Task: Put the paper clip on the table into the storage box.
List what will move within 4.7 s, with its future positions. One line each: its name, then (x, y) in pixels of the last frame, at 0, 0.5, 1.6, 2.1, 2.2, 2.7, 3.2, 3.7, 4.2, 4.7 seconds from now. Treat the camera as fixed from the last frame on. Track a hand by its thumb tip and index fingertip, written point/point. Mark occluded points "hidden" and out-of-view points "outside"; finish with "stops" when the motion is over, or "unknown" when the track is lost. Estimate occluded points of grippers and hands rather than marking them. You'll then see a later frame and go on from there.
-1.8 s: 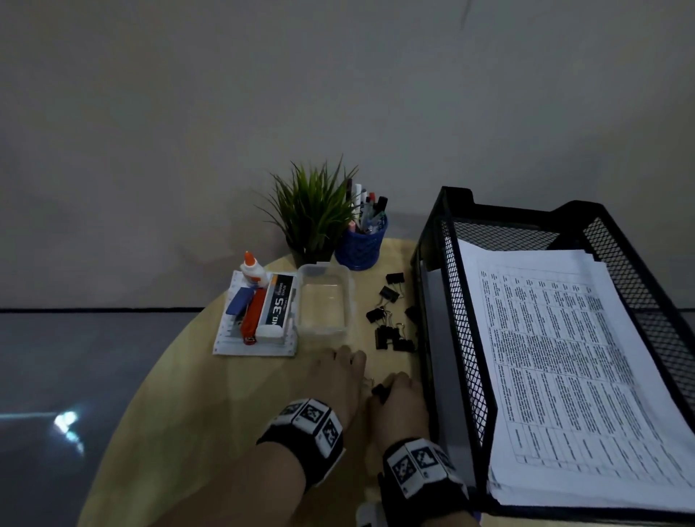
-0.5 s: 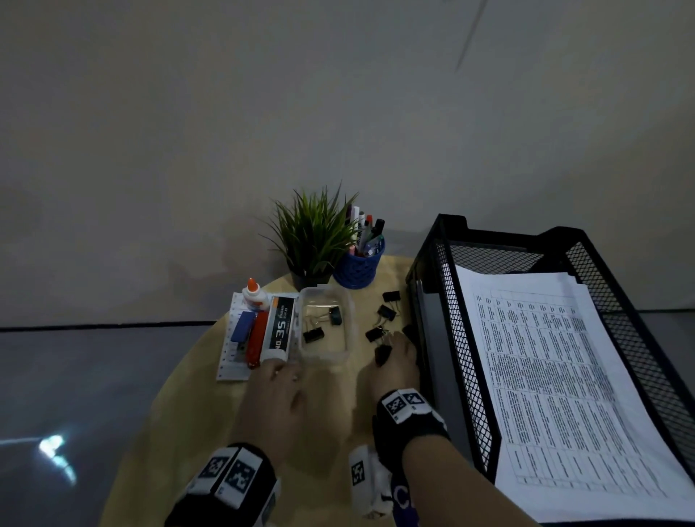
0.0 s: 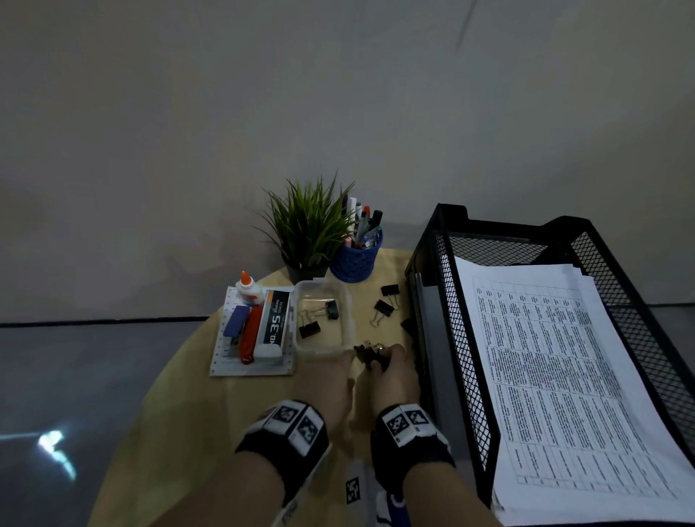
black binder clip: (364, 353) (367, 361) (326, 340) (326, 340) (326, 340) (326, 340) hidden hidden hidden hidden
black binder clip: (380, 360) (395, 357) (365, 369) (312, 340) (312, 340) (312, 340) hidden hidden hidden hidden
left hand: (352, 370)/(357, 350) (353, 380)/(342, 376) (315, 328)/(313, 313) (253, 412)/(249, 394) (254, 441)/(251, 423) unknown
right hand: (379, 359)/(383, 355) (398, 355)/(398, 348) (376, 370)/(374, 361) (338, 324)/(338, 303) (357, 338)/(364, 321) unknown

